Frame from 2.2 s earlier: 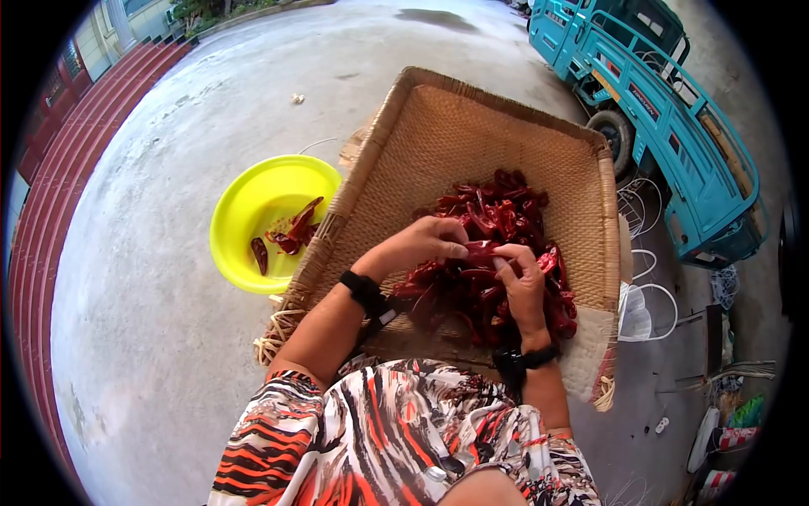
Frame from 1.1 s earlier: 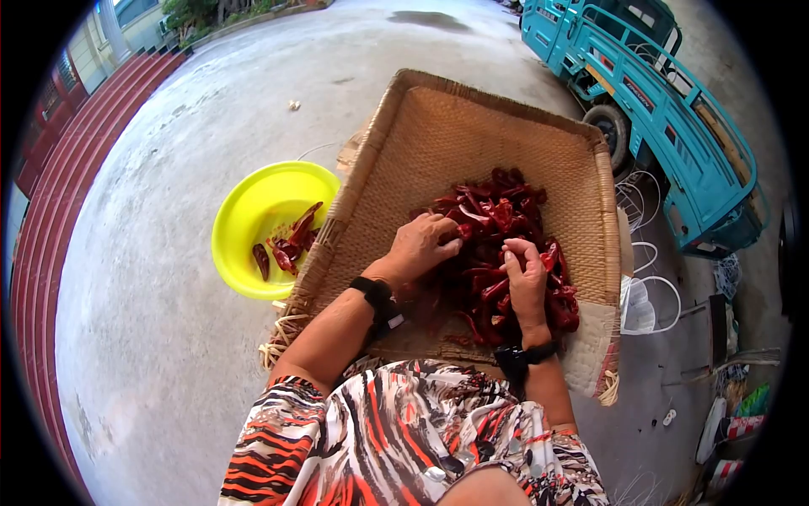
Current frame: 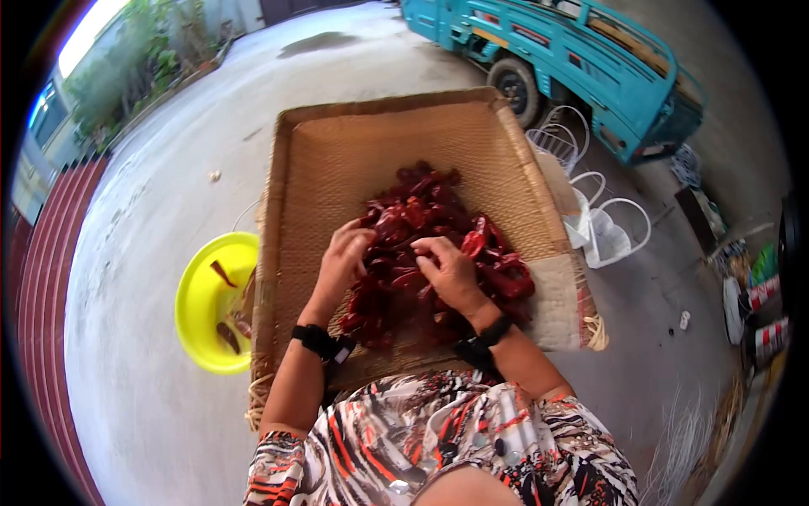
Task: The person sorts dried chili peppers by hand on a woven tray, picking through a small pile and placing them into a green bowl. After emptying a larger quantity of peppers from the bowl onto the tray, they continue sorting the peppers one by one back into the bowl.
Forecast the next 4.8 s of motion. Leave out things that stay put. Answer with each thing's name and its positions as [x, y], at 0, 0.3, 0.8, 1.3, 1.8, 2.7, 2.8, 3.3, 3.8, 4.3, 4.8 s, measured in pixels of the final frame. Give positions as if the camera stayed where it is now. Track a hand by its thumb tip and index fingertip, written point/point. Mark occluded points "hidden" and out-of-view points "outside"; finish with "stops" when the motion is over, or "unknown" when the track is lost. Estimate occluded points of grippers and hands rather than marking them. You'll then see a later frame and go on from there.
dried red chili pepper: hidden hidden hidden hidden [408, 249] [405, 245] [409, 247] [279, 240] hidden hidden hidden
dried red chili pepper: hidden hidden hidden hidden hidden hidden hidden hidden hidden [362, 226] [400, 259]
left hand: [357, 238]/[368, 235] [388, 265]/[387, 251] [401, 275]/[397, 258] [400, 265]/[390, 233] [407, 267]/[395, 225] [387, 247]/[382, 239] [391, 250]/[392, 247] [270, 230]/[261, 229] [242, 247]/[238, 242] [365, 237]/[352, 229] [396, 274]/[392, 260]
right hand: [422, 258]/[417, 244] [421, 259]/[417, 247] [419, 257]/[421, 233] [420, 258]/[419, 238] [425, 258]/[423, 238] [423, 259]/[429, 236] [421, 261]/[424, 239] [423, 257]/[420, 240] [422, 256]/[418, 241] [421, 257]/[417, 243] [407, 269]/[410, 241]

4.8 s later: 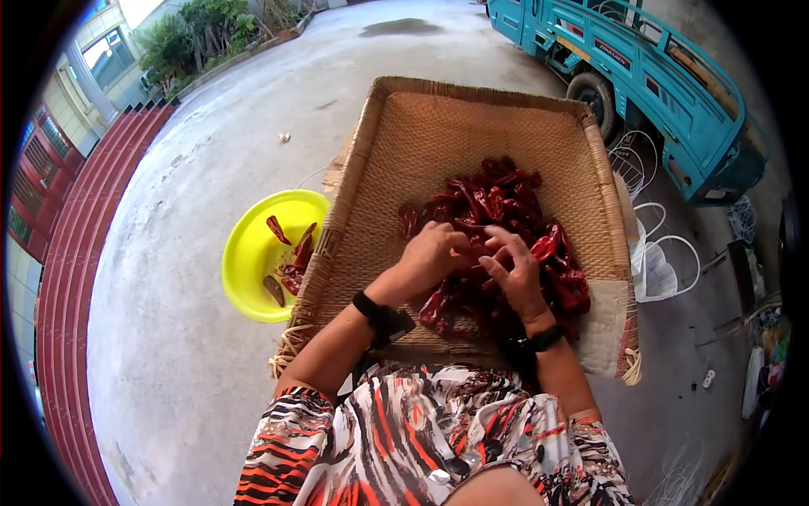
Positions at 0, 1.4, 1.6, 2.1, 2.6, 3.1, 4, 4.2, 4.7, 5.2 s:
dried red chili pepper: hidden [418, 224] [418, 224] [414, 223] [376, 177] hidden hidden hidden hidden hidden
dried red chili pepper: hidden hidden hidden hidden [485, 262] [473, 246] [361, 181] [294, 195] hidden hidden
left hand: [467, 262]/[466, 248] [391, 199]/[390, 189] [317, 185]/[310, 173] [408, 235]/[394, 223] [380, 188]/[369, 182] [309, 180]/[292, 164] [356, 183]/[350, 180] [286, 193]/[281, 193] [435, 226]/[437, 211] [493, 280]/[493, 261]
right hand: [481, 258]/[489, 232] [489, 253]/[486, 246] [490, 253]/[487, 246] [487, 256]/[484, 247] [480, 266]/[478, 257] [494, 247]/[494, 241] [555, 250]/[558, 241] [557, 276]/[564, 263] [545, 264]/[554, 246] [548, 246]/[544, 238]

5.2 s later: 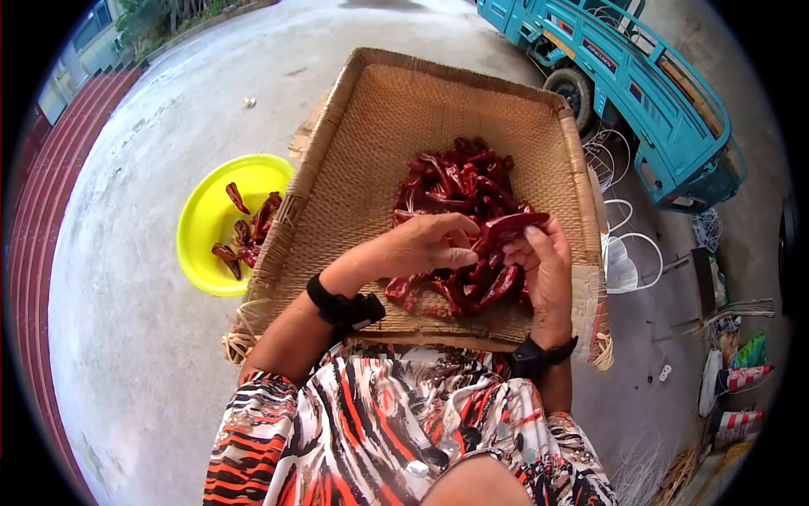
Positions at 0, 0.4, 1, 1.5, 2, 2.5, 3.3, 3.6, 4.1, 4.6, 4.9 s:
dried red chili pepper: [509, 228] [491, 228] [276, 125] hidden hidden hidden hidden hidden hidden hidden hidden
dried red chili pepper: hidden hidden [470, 253] [468, 216] [396, 134] hidden hidden hidden hidden hidden hidden
dried red chili pepper: hidden hidden hidden [452, 242] [451, 241] [460, 221] [272, 139] hidden hidden hidden hidden
dried red chili pepper: hidden hidden hidden [457, 256] [457, 256] [457, 256] [456, 258] [454, 243] [462, 232] [364, 126] [240, 160]
left hand: [472, 257]/[471, 238] [473, 245]/[470, 233] [274, 141]/[292, 144] [416, 168]/[415, 155] [362, 136]/[373, 142] [334, 134]/[342, 135] [253, 140]/[247, 138] [297, 134]/[291, 124] [453, 221]/[452, 223] [339, 139]/[347, 139] [261, 153]/[272, 148]
right hand: [531, 226]/[526, 219] [508, 225]/[501, 220] [492, 245]/[485, 231] [486, 233]/[487, 217] [470, 237]/[469, 223] [477, 227]/[475, 220] [470, 255]/[471, 242] [470, 245]/[472, 236] [471, 234]/[472, 228] [496, 250]/[495, 236] [485, 287]/[483, 257]

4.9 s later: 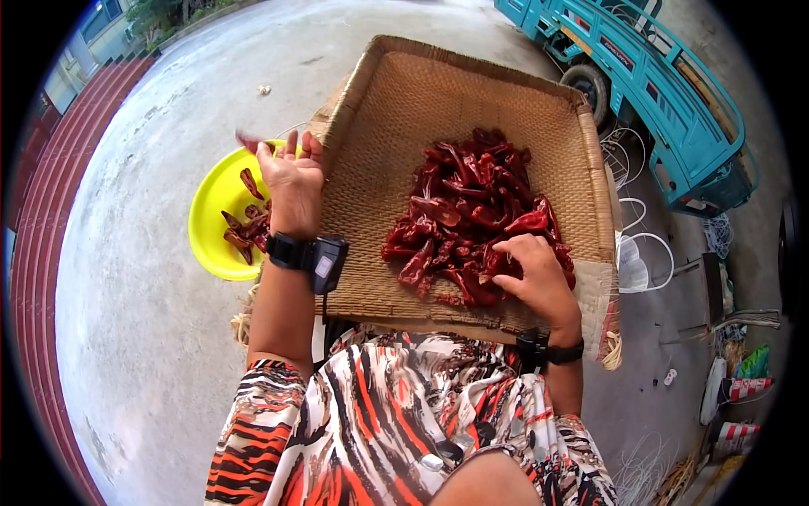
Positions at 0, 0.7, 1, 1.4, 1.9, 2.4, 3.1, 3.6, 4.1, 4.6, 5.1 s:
dried red chili pepper: [496, 262] [488, 235] [479, 240] [300, 126] hidden hidden hidden hidden hidden hidden hidden
dried red chili pepper: hidden hidden hidden [526, 225] [534, 203] [440, 192] hidden hidden hidden hidden hidden
dried red chili pepper: hidden hidden hidden hidden hidden hidden [488, 204] [470, 205] [283, 152] hidden hidden
dried red chili pepper: hidden hidden hidden hidden hidden hidden hidden hidden [477, 212] [466, 207] [451, 191]
left hand: [276, 136]/[287, 132] [481, 239]/[484, 217] [477, 224]/[471, 216] [277, 132]/[283, 131] [302, 120]/[294, 111] [433, 158]/[435, 157] [376, 134]/[373, 118] [460, 190]/[466, 190] [264, 132]/[248, 131] [451, 185]/[453, 176] [429, 166]/[430, 167]
right hand: [501, 278]/[500, 248] [489, 243]/[494, 216] [493, 233]/[500, 211] [543, 230]/[536, 211] [546, 209]/[542, 193] [484, 217]/[488, 205] [493, 217]/[497, 205] [474, 217]/[470, 205] [486, 227]/[490, 216] [485, 215]/[483, 205] [479, 194]/[476, 189]

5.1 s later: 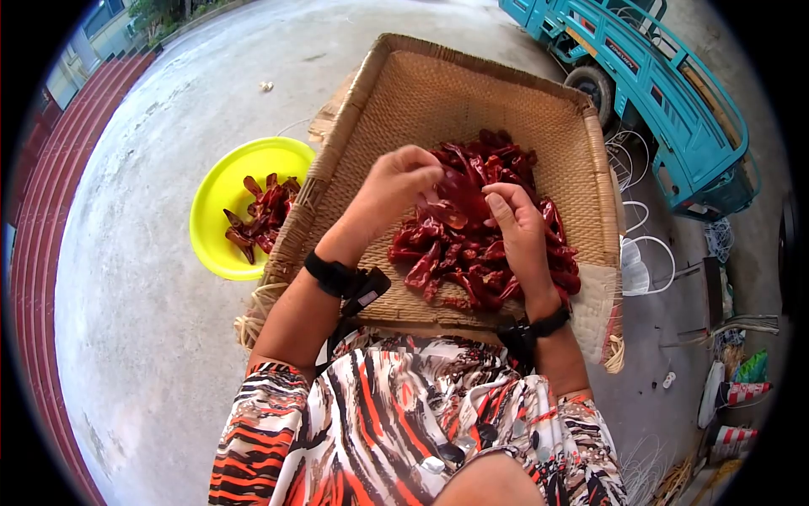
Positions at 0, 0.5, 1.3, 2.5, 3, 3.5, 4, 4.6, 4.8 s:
dried red chili pepper: [460, 194] [291, 156] hidden hidden hidden hidden hidden hidden hidden
pale dried red chili pepper: [445, 215] [445, 215] [363, 138] hidden hidden hidden hidden hidden hidden
dried red chili pepper: hidden hidden hidden hidden [438, 226] [446, 209] [322, 138] hidden hidden
dried red chili pepper: hidden hidden hidden hidden hidden hidden [394, 227] [398, 222] [376, 167]
left hand: [438, 168]/[439, 169] [267, 138]/[250, 137] [353, 122]/[354, 113] [395, 134]/[395, 131] [344, 126]/[350, 126] [447, 214]/[448, 208] [327, 145]/[315, 131] [386, 230]/[386, 217] [366, 175]/[364, 165]
right hand: [488, 197]/[485, 193] [467, 226]/[472, 221] [471, 226]/[476, 213] [461, 226]/[459, 216] [440, 240]/[444, 220] [457, 212]/[456, 206] [436, 242]/[433, 228] [446, 243]/[443, 233] [446, 244]/[445, 237]

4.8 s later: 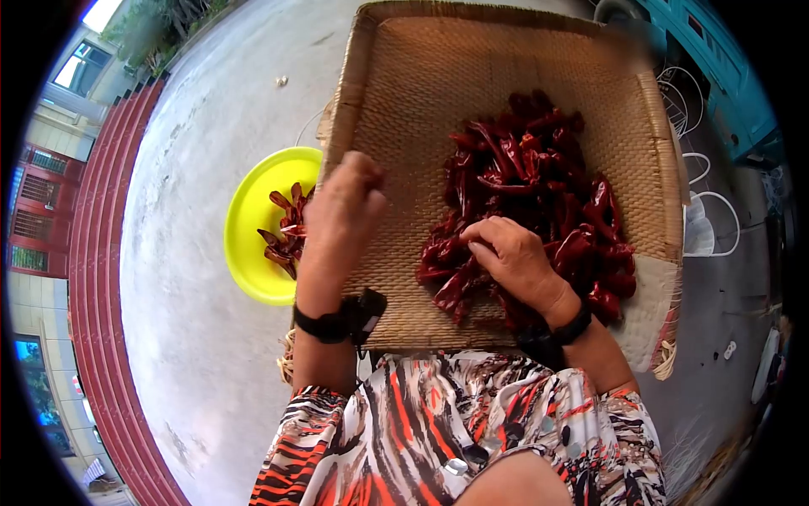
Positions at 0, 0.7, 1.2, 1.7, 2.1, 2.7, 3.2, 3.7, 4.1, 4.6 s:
dried red chili pepper: hidden [463, 243] [488, 229] [482, 237] [479, 229] [405, 157] hidden hidden hidden hidden
dried red chili pepper: hidden hidden hidden hidden hidden hidden [501, 205] [459, 200] [259, 170] hidden
left hand: [374, 188]/[370, 177] [438, 252]/[452, 235] [461, 235]/[462, 227] [291, 166]/[308, 167] [442, 189]/[442, 168] [390, 163]/[393, 154] [297, 155]/[284, 141] [451, 197]/[461, 192] [258, 176]/[267, 170] [280, 170]/[280, 158]
right hand: [475, 245]/[473, 238] [479, 246]/[475, 231] [481, 247]/[482, 213] [488, 234]/[485, 216] [492, 228]/[493, 216] [524, 207]/[526, 189] [515, 214]/[511, 191] [496, 218]/[493, 199] [509, 212]/[513, 187] [520, 198]/[526, 183]

